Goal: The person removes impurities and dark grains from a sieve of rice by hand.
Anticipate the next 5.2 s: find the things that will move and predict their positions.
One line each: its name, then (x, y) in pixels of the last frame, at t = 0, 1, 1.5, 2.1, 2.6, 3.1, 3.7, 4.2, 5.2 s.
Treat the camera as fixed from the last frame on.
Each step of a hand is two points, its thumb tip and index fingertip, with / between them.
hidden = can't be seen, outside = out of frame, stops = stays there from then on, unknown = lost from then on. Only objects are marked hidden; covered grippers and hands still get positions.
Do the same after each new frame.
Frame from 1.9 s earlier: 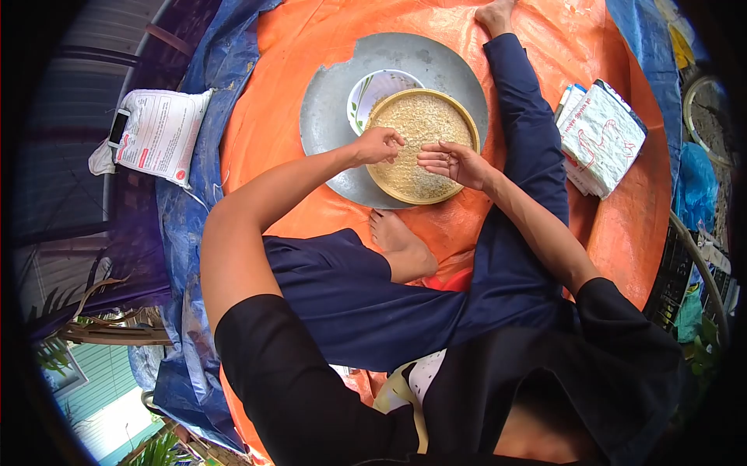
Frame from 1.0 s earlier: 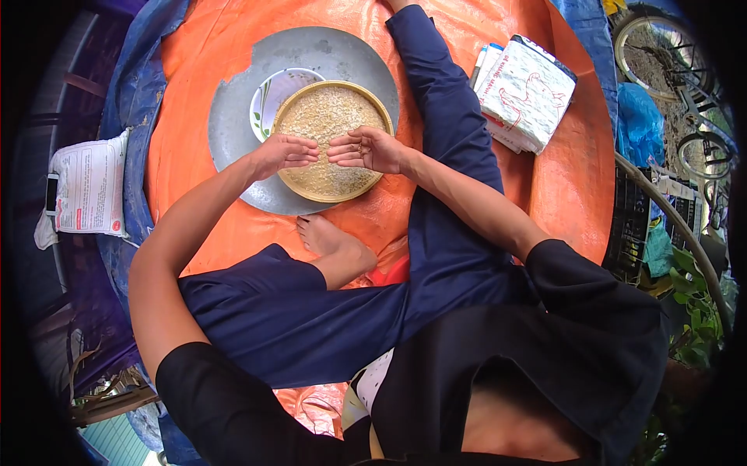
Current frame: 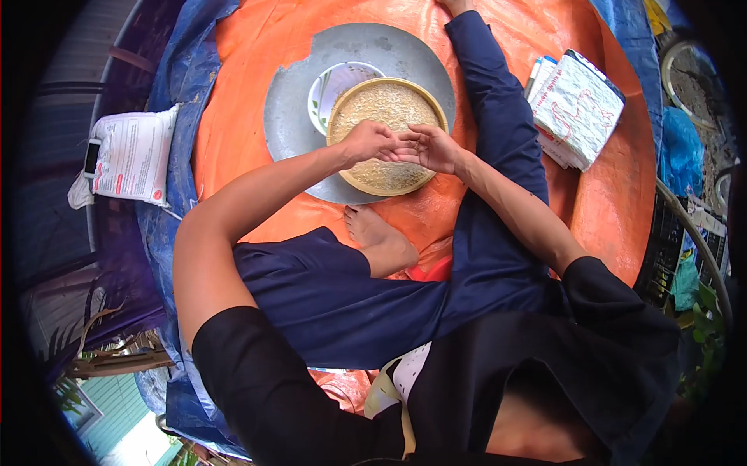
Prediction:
left hand: (398, 142)/(397, 146) (366, 114)/(363, 111) (367, 113)/(361, 113) (362, 119)/(362, 116) (364, 112)/(363, 108) (413, 139)/(410, 134) (365, 103)/(361, 98) (372, 105)/(368, 105) (384, 130)/(387, 123)

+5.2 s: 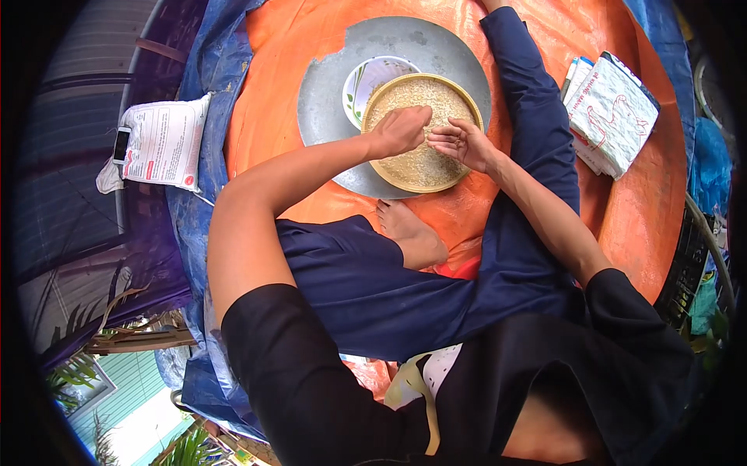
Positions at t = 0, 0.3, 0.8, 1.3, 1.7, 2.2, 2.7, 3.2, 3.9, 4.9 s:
left hand: (420, 127)/(422, 120) (419, 129)/(422, 121) (436, 139)/(437, 132) (440, 129)/(441, 123) (415, 112)/(430, 93) (410, 111)/(420, 106) (408, 112)/(409, 110) (394, 126)/(395, 124) (389, 138)/(385, 135) (432, 144)/(426, 137)

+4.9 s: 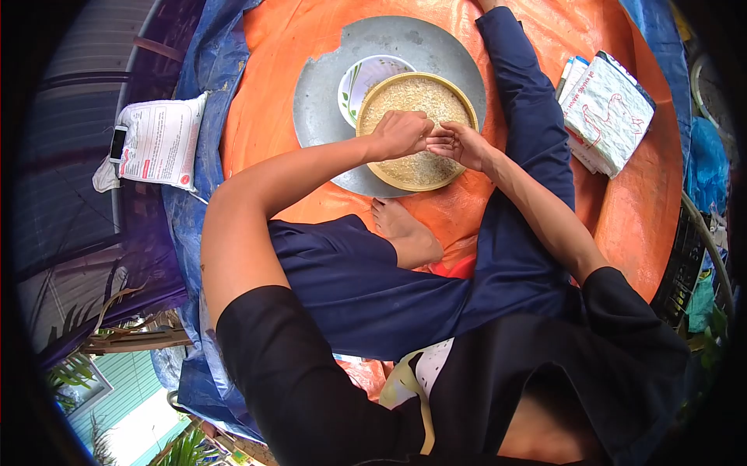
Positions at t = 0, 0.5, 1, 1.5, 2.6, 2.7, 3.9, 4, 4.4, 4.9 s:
left hand: (427, 142)/(421, 135) (430, 138)/(426, 132) (412, 109)/(421, 87) (415, 122)/(429, 103) (410, 122)/(428, 104) (410, 123)/(428, 104) (397, 135)/(394, 136) (395, 138)/(390, 140) (404, 130)/(401, 138) (397, 132)/(396, 132)

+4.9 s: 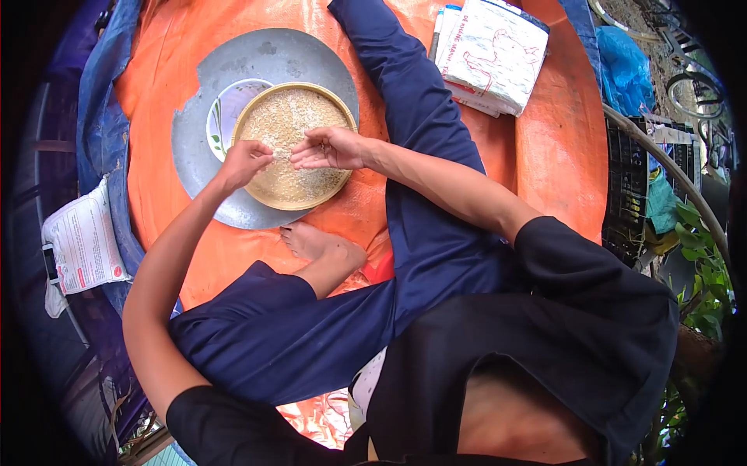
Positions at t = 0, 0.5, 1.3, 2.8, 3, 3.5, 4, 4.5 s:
left hand: (271, 157)/(270, 157) (255, 176)/(252, 173) (278, 177)/(274, 176) (279, 179)/(276, 182) (274, 179)/(270, 182) (294, 171)/(284, 168) (296, 168)/(277, 159) (304, 170)/(294, 155)

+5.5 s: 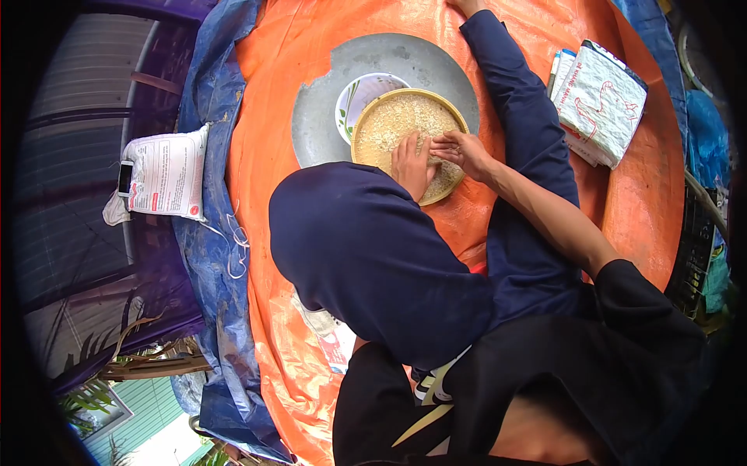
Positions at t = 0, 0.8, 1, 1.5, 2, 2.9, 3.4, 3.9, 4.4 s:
left hand: (432, 162)/(428, 139) (405, 164)/(402, 161) (404, 163)/(402, 160) (399, 161)/(397, 158) (371, 134)/(376, 134) (379, 146)/(386, 149) (419, 149)/(421, 151) (413, 148)/(413, 155) (394, 143)/(390, 155)
right hand: (446, 130)/(435, 140) (445, 130)/(434, 141) (442, 132)/(432, 144) (443, 133)/(433, 145) (440, 136)/(428, 145) (435, 137)/(420, 149) (434, 136)/(411, 154) stops

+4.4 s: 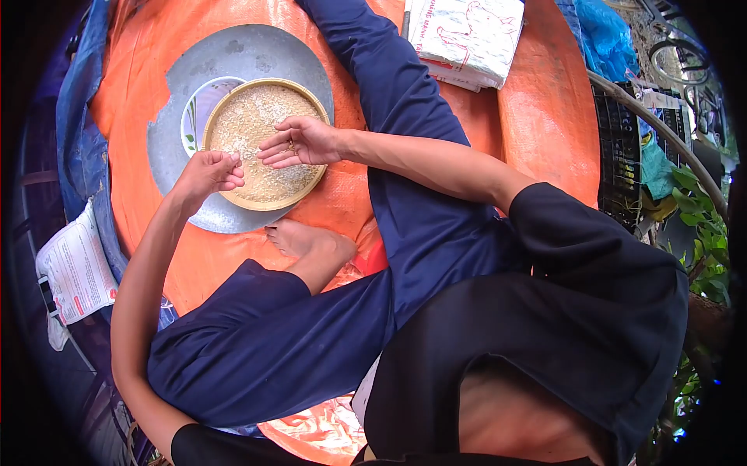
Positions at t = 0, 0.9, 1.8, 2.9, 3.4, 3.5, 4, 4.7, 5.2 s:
left hand: (237, 152)/(239, 167) (268, 136)/(263, 160) (264, 161)/(256, 154) (269, 168)/(265, 164) (272, 169)/(268, 163) (273, 168)/(271, 163) (267, 159)/(263, 156) (219, 174)/(210, 179) (204, 194)/(204, 184)
right hand: (275, 124)/(262, 149) (274, 131)/(259, 162) (276, 117)/(255, 157) (279, 113)/(259, 162) (277, 112)/(259, 169) (278, 113)/(260, 170) (276, 115)/(259, 167) (176, 92)/(197, 100) (194, 126)/(206, 107)

